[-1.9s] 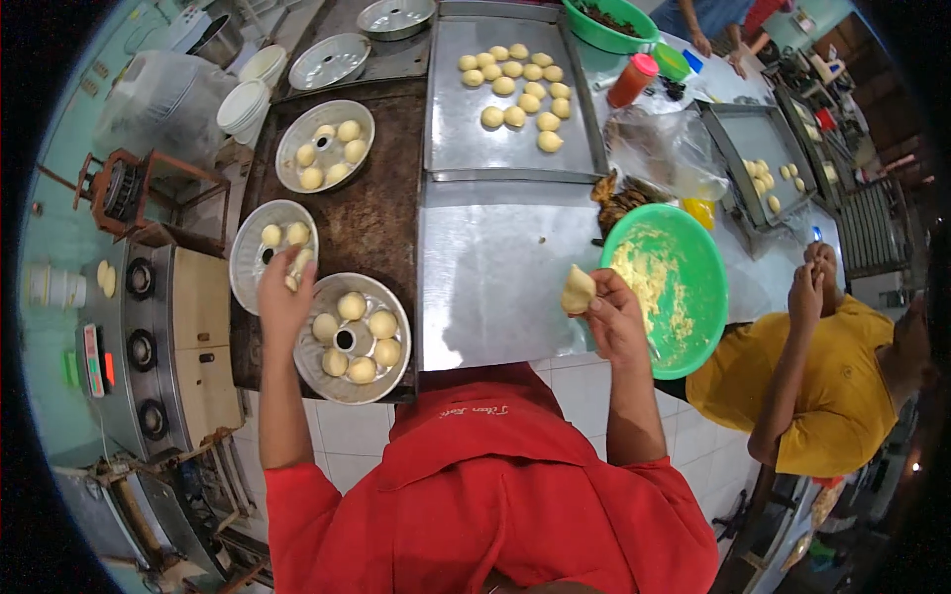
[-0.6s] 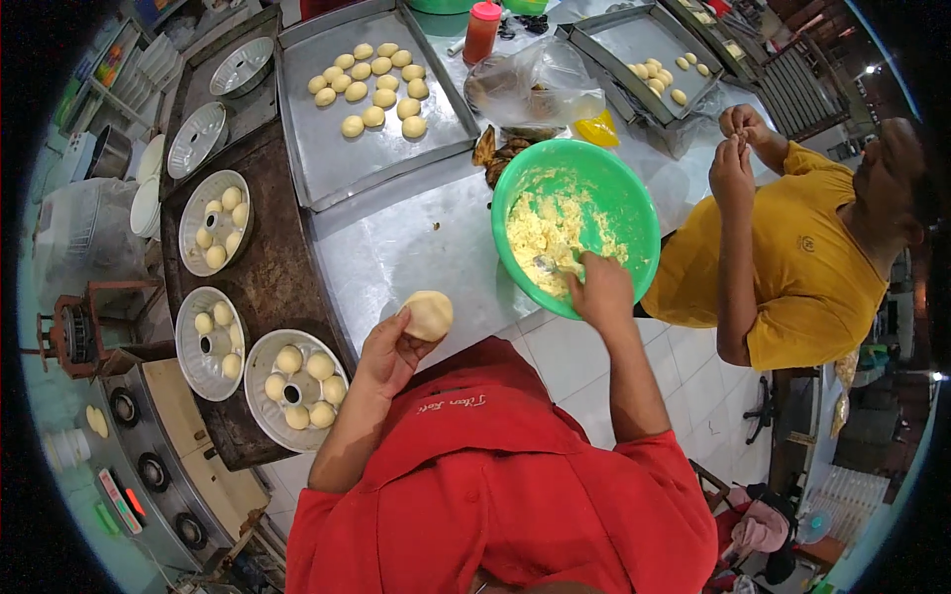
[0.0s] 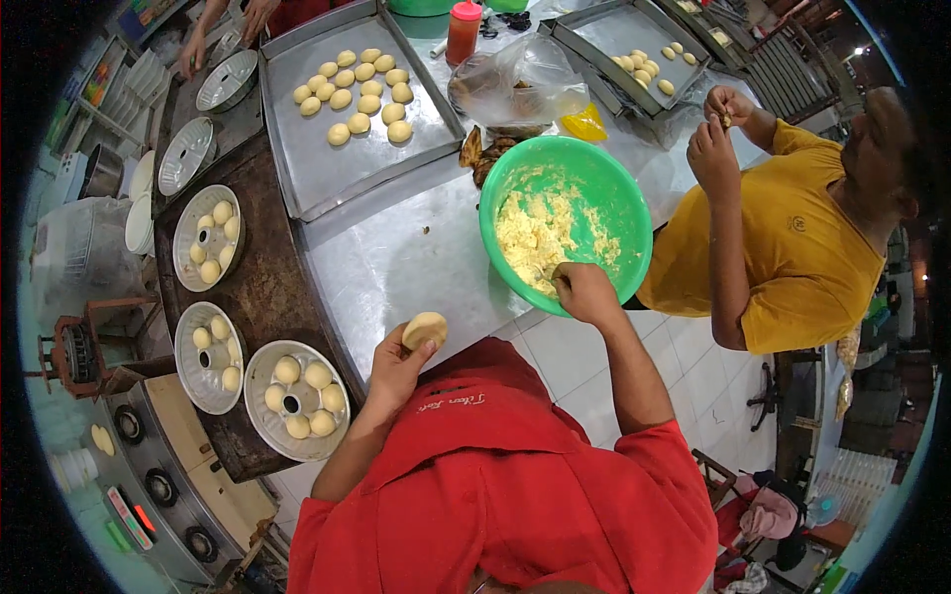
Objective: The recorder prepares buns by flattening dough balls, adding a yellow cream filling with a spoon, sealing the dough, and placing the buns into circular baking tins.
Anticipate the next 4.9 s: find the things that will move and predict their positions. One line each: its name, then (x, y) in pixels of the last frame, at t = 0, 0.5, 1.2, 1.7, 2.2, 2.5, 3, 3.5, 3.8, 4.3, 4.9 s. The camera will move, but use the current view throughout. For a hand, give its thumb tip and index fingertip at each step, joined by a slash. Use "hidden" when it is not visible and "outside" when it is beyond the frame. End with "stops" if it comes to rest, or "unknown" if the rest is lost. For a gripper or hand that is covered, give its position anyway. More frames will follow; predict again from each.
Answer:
pale dough bun: (425, 331) (454, 312) (504, 272) (478, 259) (428, 279) (420, 295) (412, 314) (422, 299) (429, 294) (427, 302) (419, 283)
metal spoon: (551, 276) (537, 264) (521, 268) (525, 253) (536, 261) (556, 277) stops
left hand: (431, 343)/(429, 323) (460, 328)/(460, 307) (469, 253)/(505, 261) (437, 251)/(478, 249) (419, 282)/(423, 260) (418, 301)/(414, 274) (417, 308)/(419, 293) (416, 300)/(413, 278) (422, 298)/(421, 277) (419, 317)/(405, 286) (416, 332)/(406, 291)
right hand: (561, 282)/(560, 280) (562, 276)/(560, 280) (549, 289)/(543, 277) (557, 285)/(554, 270) (532, 262)/(527, 253) (442, 279)/(434, 276) (440, 325)/(423, 309) (439, 305)/(435, 290) (438, 302)/(433, 286) (434, 309)/(429, 295) (429, 295)/(420, 285)

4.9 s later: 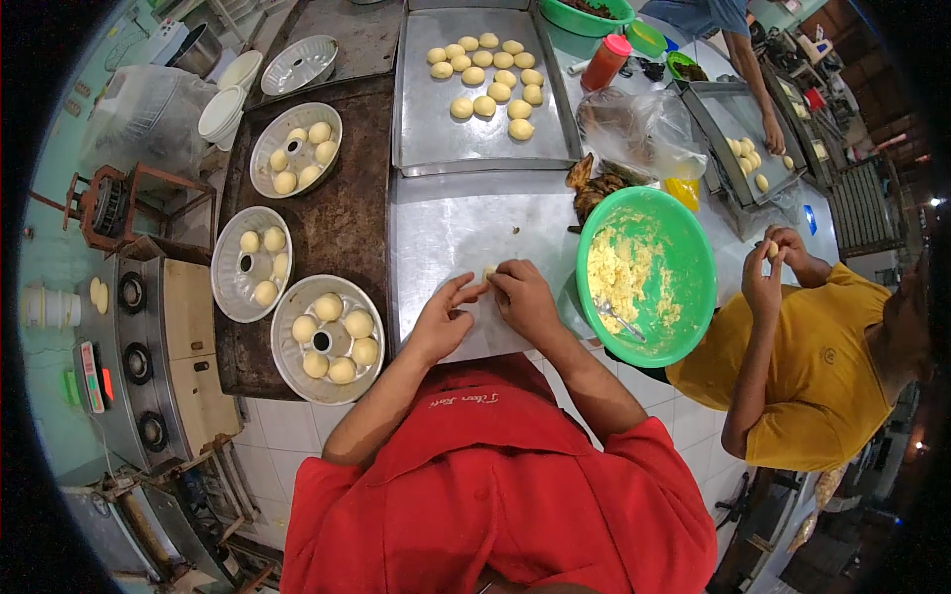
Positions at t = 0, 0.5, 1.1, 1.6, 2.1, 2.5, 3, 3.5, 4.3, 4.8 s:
pale dough bun: (490, 276) (490, 293) (504, 308) (507, 311) (508, 317) (487, 324) (491, 318) (499, 288) (488, 316) (249, 307)
left hand: (470, 320)/(475, 279) (427, 324)/(430, 290) (380, 348)/(382, 319) (386, 343)/(389, 317) (395, 345)/(398, 321) (392, 345)/(398, 322) (395, 341)/(398, 316) (463, 305)/(462, 281) (493, 334)/(500, 307) (231, 295)/(241, 290)
right hand: (496, 291)/(491, 278) (492, 334)/(479, 314) (497, 311)/(498, 296) (496, 310)/(501, 302) (497, 315)/(500, 305) (476, 318)/(478, 310) (482, 314)/(485, 305) (491, 295)/(493, 270) (527, 138)/(523, 120) (534, 133)/(531, 119)

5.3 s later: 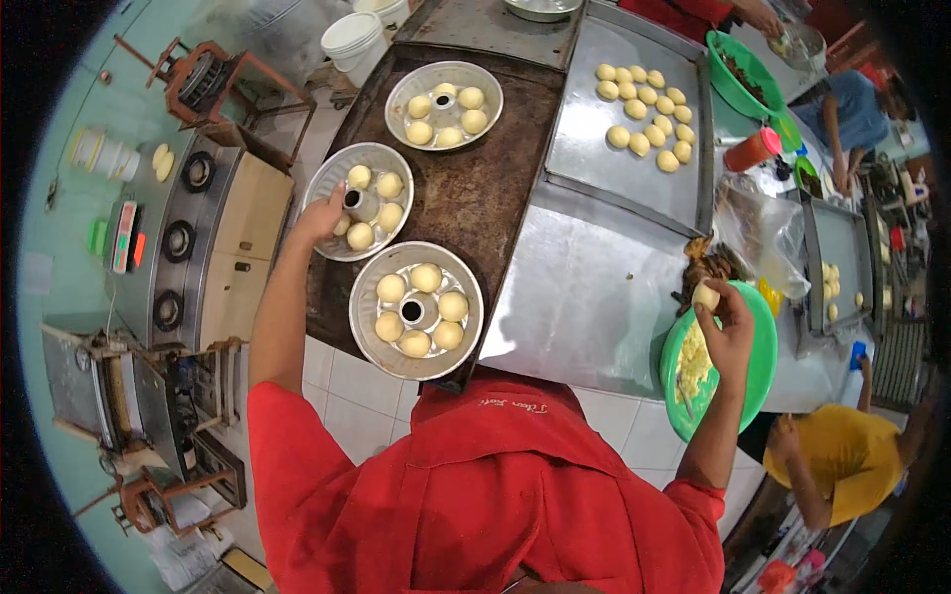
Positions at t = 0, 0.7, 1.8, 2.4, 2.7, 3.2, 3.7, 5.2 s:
pale dough bun: (704, 297) (697, 378) (621, 349) (533, 332) (546, 335) (564, 351) (634, 385) (673, 353)
metal spoon: (685, 399) (685, 399) (685, 399) (671, 382) (672, 377) (670, 366) (677, 369) (705, 382)
left hand: (340, 180)/(338, 206) (363, 183)/(360, 169) (609, 335)/(621, 346) (538, 326)/(547, 325) (546, 338)/(555, 329) (569, 365)/(576, 346) (630, 400)/(642, 383) (676, 359)/(677, 349)
right hand: (700, 307)/(708, 284) (681, 390)/(706, 362) (577, 398)/(603, 360) (689, 405)/(699, 403) (681, 398)/(683, 399) (680, 385)/(678, 381) (680, 385)/(676, 379) (697, 415)/(701, 405)

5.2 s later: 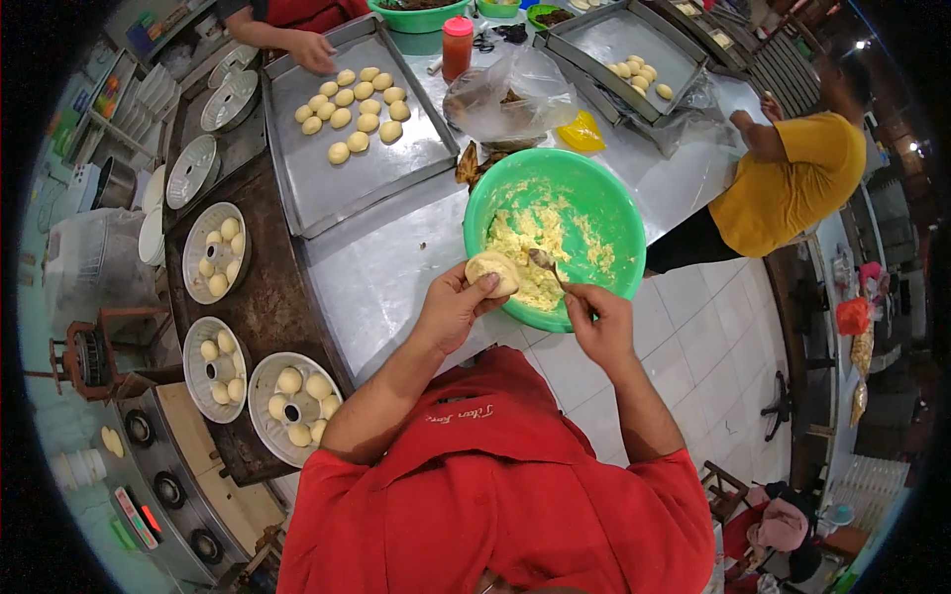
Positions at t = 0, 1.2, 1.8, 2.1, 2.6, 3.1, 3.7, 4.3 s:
pale dough bun: (492, 273) (431, 299) (421, 320) (420, 315) (412, 305) (412, 311) (419, 309) (405, 303)
metal spoon: (550, 267) (540, 287) stops
left hand: (495, 276)/(498, 266) (430, 308)/(435, 281) (423, 315)/(431, 308) (421, 313)/(429, 300) (405, 315)/(406, 290) (404, 334)/(399, 304) (412, 337)/(401, 309) (376, 376)/(369, 344)
right hand: (569, 300)/(565, 288) (461, 292)/(446, 288) (445, 346)/(429, 330) (436, 327)/(433, 295) (425, 318)/(420, 301) (425, 318)/(423, 313) (423, 317)/(423, 310) (424, 340)/(409, 328)

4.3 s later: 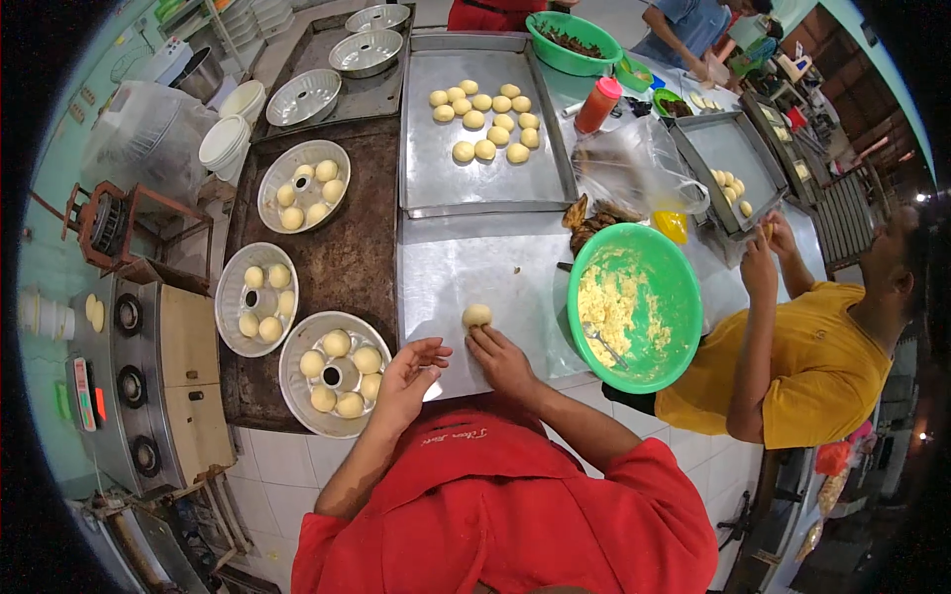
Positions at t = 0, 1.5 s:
pale dough bun: (477, 315) (458, 337)
left hand: (437, 373)/(441, 340) (386, 391)/(387, 369)
right hand: (482, 355)/(472, 339) (457, 334)/(459, 327)

